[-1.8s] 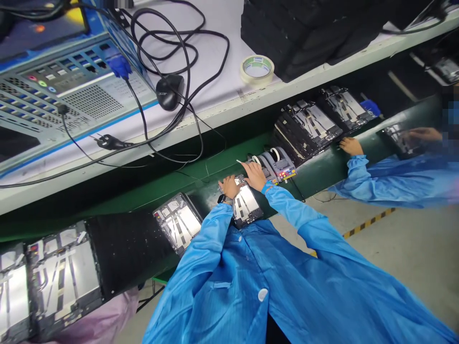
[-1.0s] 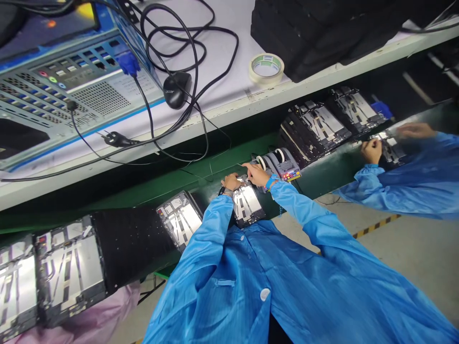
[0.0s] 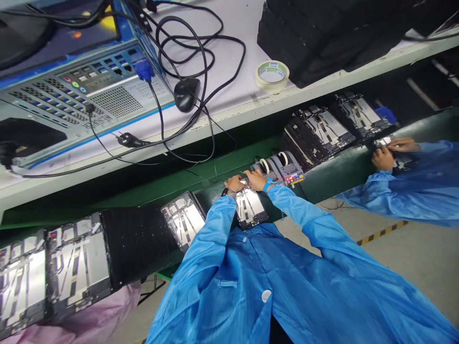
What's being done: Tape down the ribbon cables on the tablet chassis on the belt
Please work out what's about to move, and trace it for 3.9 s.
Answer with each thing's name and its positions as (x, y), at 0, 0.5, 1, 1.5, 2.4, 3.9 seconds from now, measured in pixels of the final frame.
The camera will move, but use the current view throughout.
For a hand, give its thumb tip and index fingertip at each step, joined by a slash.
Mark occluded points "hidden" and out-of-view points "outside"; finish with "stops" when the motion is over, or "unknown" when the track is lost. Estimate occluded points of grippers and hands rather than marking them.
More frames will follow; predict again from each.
right hand: (250, 184)/(244, 173) (248, 185)/(244, 166) (235, 194)/(228, 184) (233, 191)/(225, 181) (235, 191)/(227, 185) (239, 194)/(233, 195)

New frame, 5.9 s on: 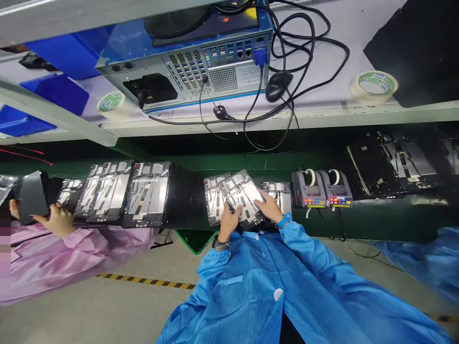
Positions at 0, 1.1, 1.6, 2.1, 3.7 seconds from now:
silver and black tablet chassis: (242, 199) (221, 195) (216, 177) (207, 145) (207, 145)
stack of tablet chassis: (218, 201) (222, 200) (217, 183) (209, 148) (209, 148)
short strip of cream tape: hidden (308, 212) (308, 212) (308, 212) (286, 185)
left hand: (242, 204)/(234, 196) (213, 212)/(221, 207) unknown
right hand: (257, 199)/(256, 189) (247, 209)/(245, 210) (274, 216)/(269, 215) (316, 223)/(314, 223) (285, 186)/(288, 189)

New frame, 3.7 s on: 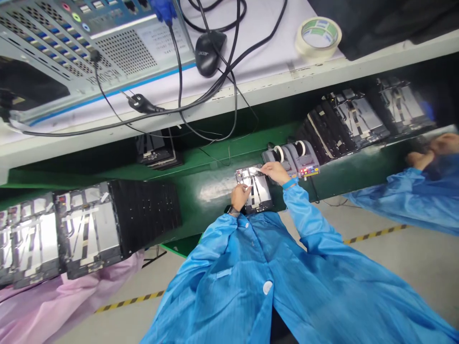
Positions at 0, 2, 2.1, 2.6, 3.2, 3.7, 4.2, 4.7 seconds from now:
short strip of cream tape: (257, 170) (242, 179) (242, 178) (243, 178) hidden hidden hidden hidden
right hand: (256, 171)/(260, 173) (243, 181)/(246, 177) (243, 181)/(246, 177) (249, 182)/(250, 182) (254, 181)/(256, 181) (255, 181)/(256, 182) (256, 180)/(256, 181) (255, 180)/(258, 179)

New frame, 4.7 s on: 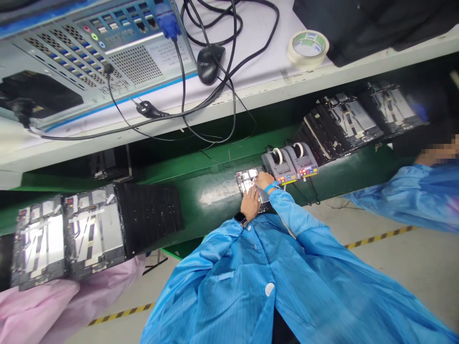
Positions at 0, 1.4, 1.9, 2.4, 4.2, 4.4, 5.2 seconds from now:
short strip of cream tape: hidden (306, 180) (300, 182) (297, 178) (258, 183) (250, 161) (245, 160)
left hand: (260, 201)/(259, 189) (250, 192)/(248, 184) (253, 183)/(251, 175) (265, 174)/(255, 165) (246, 184)/(238, 176) stops
right hand: (256, 181)/(258, 180) (308, 180)/(305, 182) (306, 179)/(311, 180) (300, 182)/(309, 177) (251, 188)/(265, 176) (248, 180)/(251, 162) (248, 179)/(249, 160)

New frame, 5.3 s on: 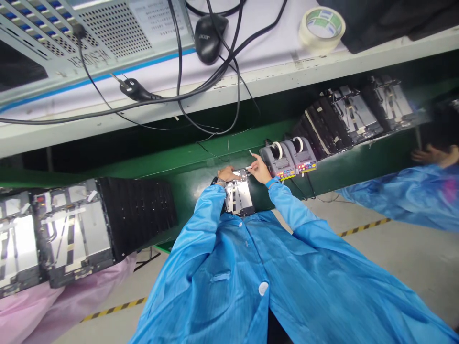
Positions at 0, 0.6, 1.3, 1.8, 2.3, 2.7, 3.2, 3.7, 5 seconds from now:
short strip of cream tape: (250, 152) (240, 162) (250, 157) hidden hidden hidden hidden hidden hidden
left hand: (243, 178)/(235, 170) (242, 178)/(235, 170) (243, 178)/(235, 170) (217, 182)/(215, 176) (222, 185)/(220, 184) (222, 184)/(221, 184) (223, 182)/(220, 183) (221, 184)/(216, 178) (222, 183)/(223, 179)
right hand: (248, 171)/(249, 154) (246, 177)/(241, 163) (244, 175)/(251, 158) (237, 186)/(240, 170) (227, 180)/(220, 170) (227, 180)/(218, 169) (226, 181)/(222, 172) (228, 187)/(224, 184) (230, 185)/(223, 186)

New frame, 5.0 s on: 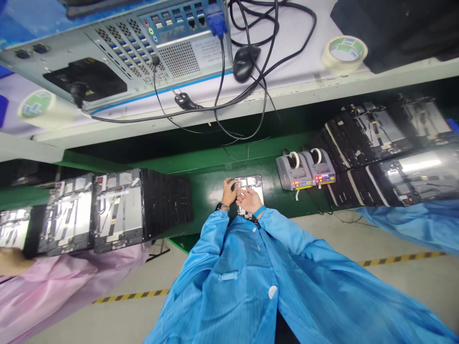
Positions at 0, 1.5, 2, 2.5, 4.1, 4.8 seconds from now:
silver and black tablet chassis: (249, 196) (254, 195) (256, 194) (250, 193) (215, 197) (215, 197)
short strip of cream tape: (297, 195) (297, 195) (301, 194) (276, 191) (245, 187) (244, 186)
left hand: (238, 187)/(239, 183) (247, 206)/(244, 200) (245, 204)/(244, 203) (241, 204)/(238, 202) (237, 195)/(236, 193) (239, 189)/(241, 190)
right hand: (246, 189)/(239, 189) (278, 205)/(277, 202) (302, 195)/(299, 196) (276, 195)/(275, 193) (247, 188)/(249, 190) (246, 187)/(248, 189)

